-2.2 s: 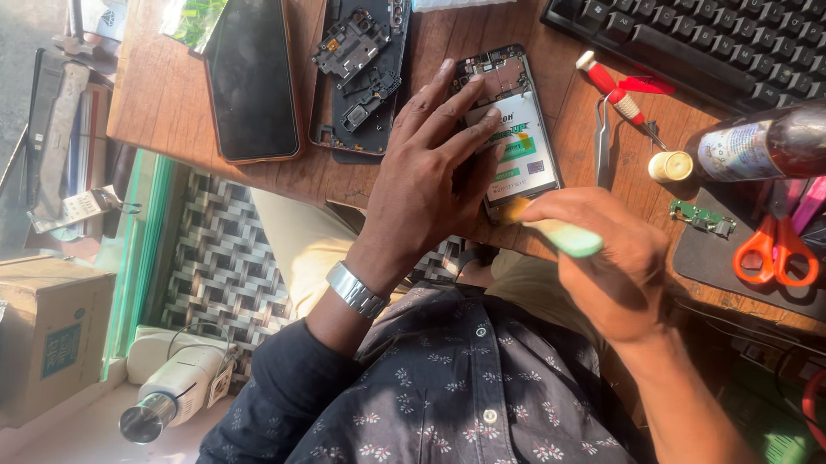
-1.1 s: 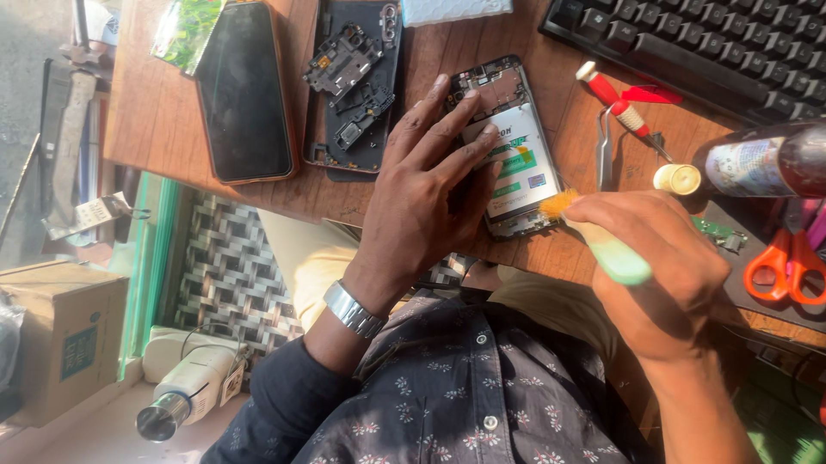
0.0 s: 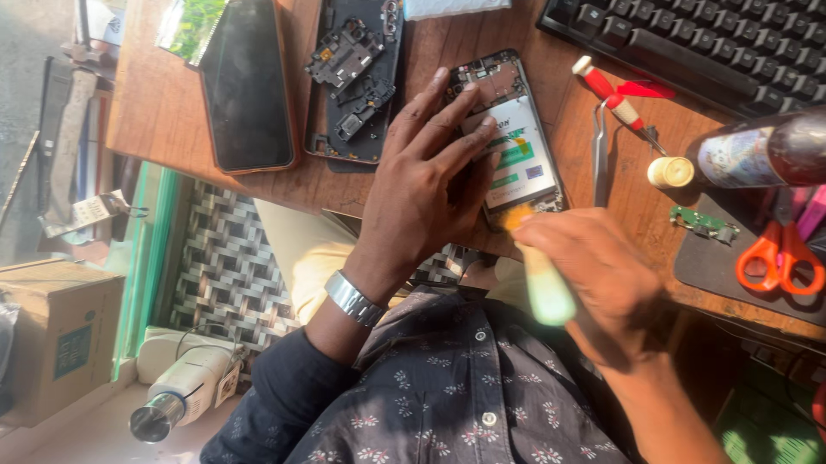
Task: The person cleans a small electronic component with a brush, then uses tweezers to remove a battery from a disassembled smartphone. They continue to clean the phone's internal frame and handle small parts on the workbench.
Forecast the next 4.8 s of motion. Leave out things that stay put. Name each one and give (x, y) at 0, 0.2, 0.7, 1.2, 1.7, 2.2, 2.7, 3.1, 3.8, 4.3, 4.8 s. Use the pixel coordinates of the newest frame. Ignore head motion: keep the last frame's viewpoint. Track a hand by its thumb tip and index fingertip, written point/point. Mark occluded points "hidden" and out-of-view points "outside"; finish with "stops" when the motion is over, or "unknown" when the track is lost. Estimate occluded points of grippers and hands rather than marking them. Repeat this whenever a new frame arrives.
small brush with pale green handle: (539, 271) (576, 231) (546, 238) (638, 202) (604, 214) (607, 221) (588, 237) (621, 232) (694, 204) (652, 203) (733, 213)
left hand: (491, 164)/(496, 127) (489, 160)/(492, 122) (491, 159)/(497, 117) (493, 150)/(496, 113) (499, 148)/(501, 110) (502, 142)/(505, 98) (514, 135)/(518, 90) (517, 139)/(520, 93) (519, 127)/(521, 87) stops
right hand: (543, 238)/(535, 221) (567, 223)/(560, 199) (562, 237)/(546, 211) (626, 193)/(601, 183) (586, 204)/(571, 198) (587, 222)/(559, 206) (591, 235)/(556, 213) (593, 234)/(563, 217) (650, 201)/(631, 191) (647, 191)/(626, 180) (664, 203)/(671, 190)

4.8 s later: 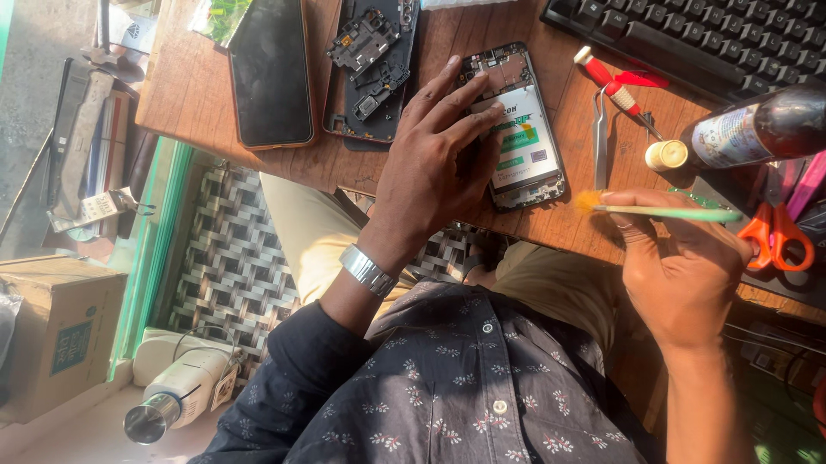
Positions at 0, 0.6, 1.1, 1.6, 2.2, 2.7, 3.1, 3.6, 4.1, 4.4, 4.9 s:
small brush with pale green handle: (658, 210) (641, 239) (601, 251) (599, 225) (598, 223) (620, 206) (759, 205) (784, 160) (785, 153) stops
opened smartphone with white battery: (512, 126) (508, 120) (509, 116) (510, 113) (511, 110) stops
small green circuit board: (703, 201) (703, 201) (703, 201) (703, 201) (703, 201) (703, 201) (703, 201) (703, 201) (696, 179) (685, 174) (554, 180)
left hand: (496, 146)/(500, 114) (542, 183)/(540, 158) (538, 169)/(539, 156) (540, 167)/(543, 152) (546, 166)/(544, 150) (545, 163)/(551, 150) (547, 163)/(552, 149) (546, 162)/(547, 151) (545, 162)/(545, 152) (544, 161)/(546, 153) (548, 157)/(544, 146)
right hand: (609, 204)/(613, 194) (595, 216)/(607, 209) (565, 237)/(575, 213) (566, 207)/(574, 186) (566, 204)/(574, 183) (572, 185)/(583, 173) (721, 201)/(720, 199) (754, 167)/(774, 182) (683, 195)/(692, 182) (684, 197)/(687, 185) (563, 219)/(549, 197)

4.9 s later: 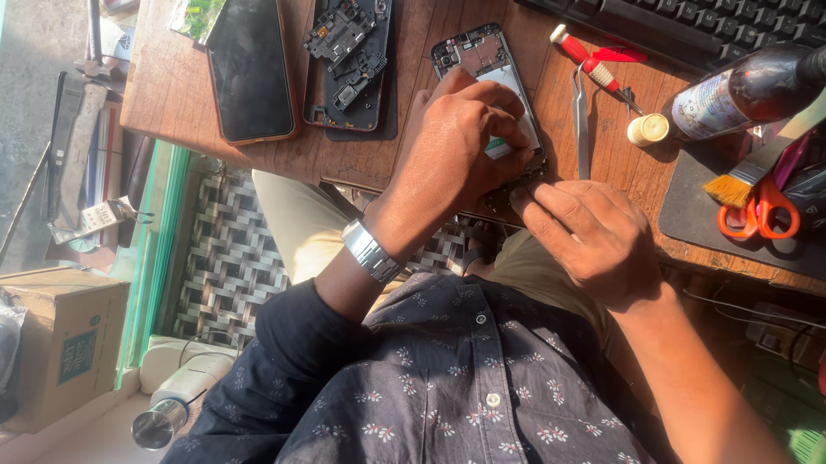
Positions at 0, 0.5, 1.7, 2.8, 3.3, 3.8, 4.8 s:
opened smartphone with white battery: (488, 107) (486, 104) (487, 102) (492, 100) (502, 96) (510, 92) (518, 93)
small green circuit board: (518, 186) (517, 177) (514, 173) (520, 169) (531, 162) (539, 160) hidden
left hand: (524, 157)/(519, 146) (523, 155)/(519, 146) (525, 147)/(518, 139) (506, 202)/(518, 175) (521, 197)/(528, 171) (528, 195)/(538, 172) (520, 199)/(531, 182)
right hand: (543, 221)/(526, 199) (534, 210)/(525, 195) (554, 191)/(534, 186) (548, 182)/(543, 158) (570, 174)/(551, 151) (561, 175)/(561, 158) (539, 143)/(573, 94)

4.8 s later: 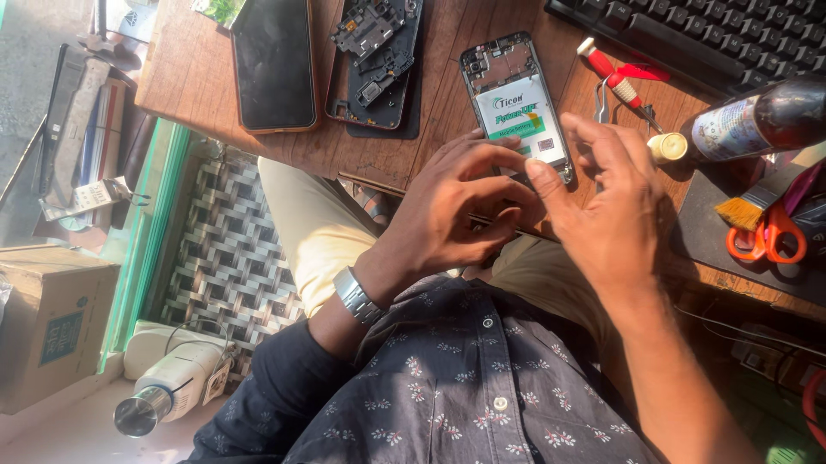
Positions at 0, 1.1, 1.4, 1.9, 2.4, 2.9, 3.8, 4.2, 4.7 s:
opened smartphone with white battery: (516, 116) (537, 157) (545, 171) (548, 175) (544, 181) (543, 180) (552, 163) stops
left hand: (512, 221)/(523, 204) (538, 165)/(518, 99) (544, 177)/(527, 108) (545, 182)/(527, 105) (545, 186)/(533, 105) (543, 182)/(532, 106) (517, 138)/(533, 97) stops
right hand: (533, 166)/(569, 120) (548, 198)/(607, 165) (575, 157)/(591, 146) (567, 168)/(571, 149) (573, 185)/(566, 147) (566, 174)/(564, 142) (572, 151)/(576, 125) stops

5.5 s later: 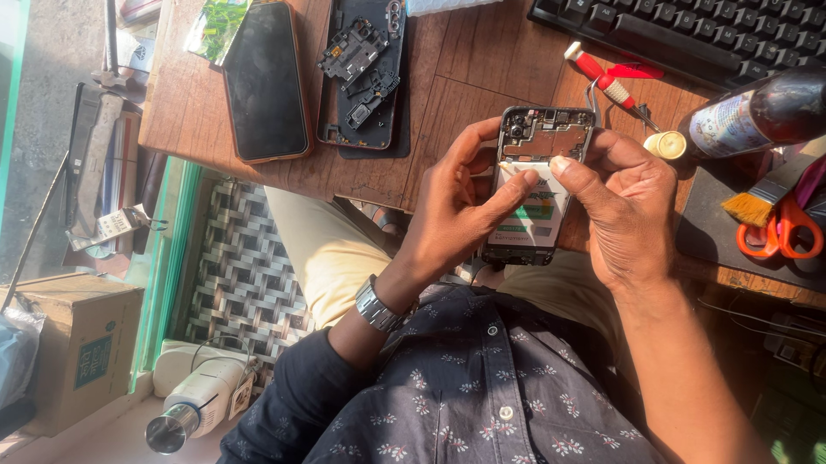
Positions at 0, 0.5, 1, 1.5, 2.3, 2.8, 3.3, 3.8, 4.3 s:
opened smartphone with white battery: (537, 186) (532, 179) (540, 178) (543, 172) (526, 165) (525, 160) stops
left hand: (533, 175)/(517, 119) (527, 170)/(511, 124) (541, 193)/(502, 163) (553, 199)/(505, 160) (533, 170)/(489, 137) (526, 151)/(492, 84) (528, 147)/(502, 70) stops
right hand: (563, 170)/(564, 142) (570, 163)/(593, 125) (558, 159)/(566, 144) (561, 146)/(573, 138) (549, 143)/(554, 131) (550, 142)/(549, 131) (551, 143)/(544, 123) (554, 149)/(544, 124) (554, 154)/(539, 120)

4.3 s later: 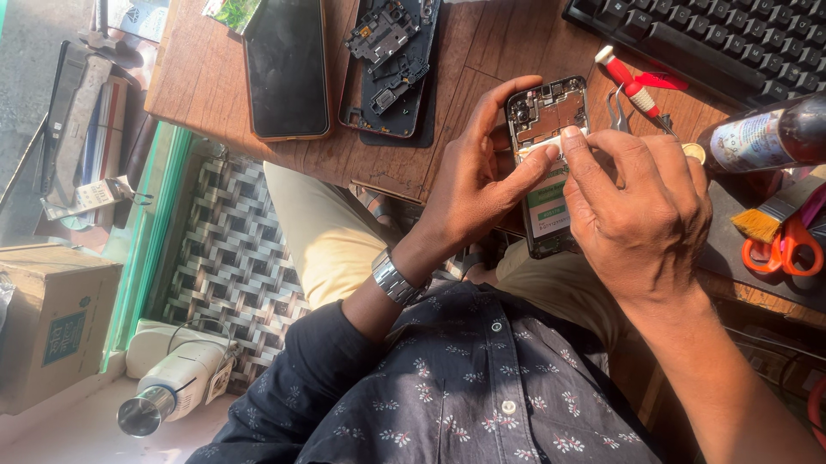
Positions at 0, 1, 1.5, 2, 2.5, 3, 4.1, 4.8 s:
right hand: (576, 166)/(567, 132) (585, 163)/(593, 134) (582, 130)/(596, 120) (586, 146)/(599, 132) stops

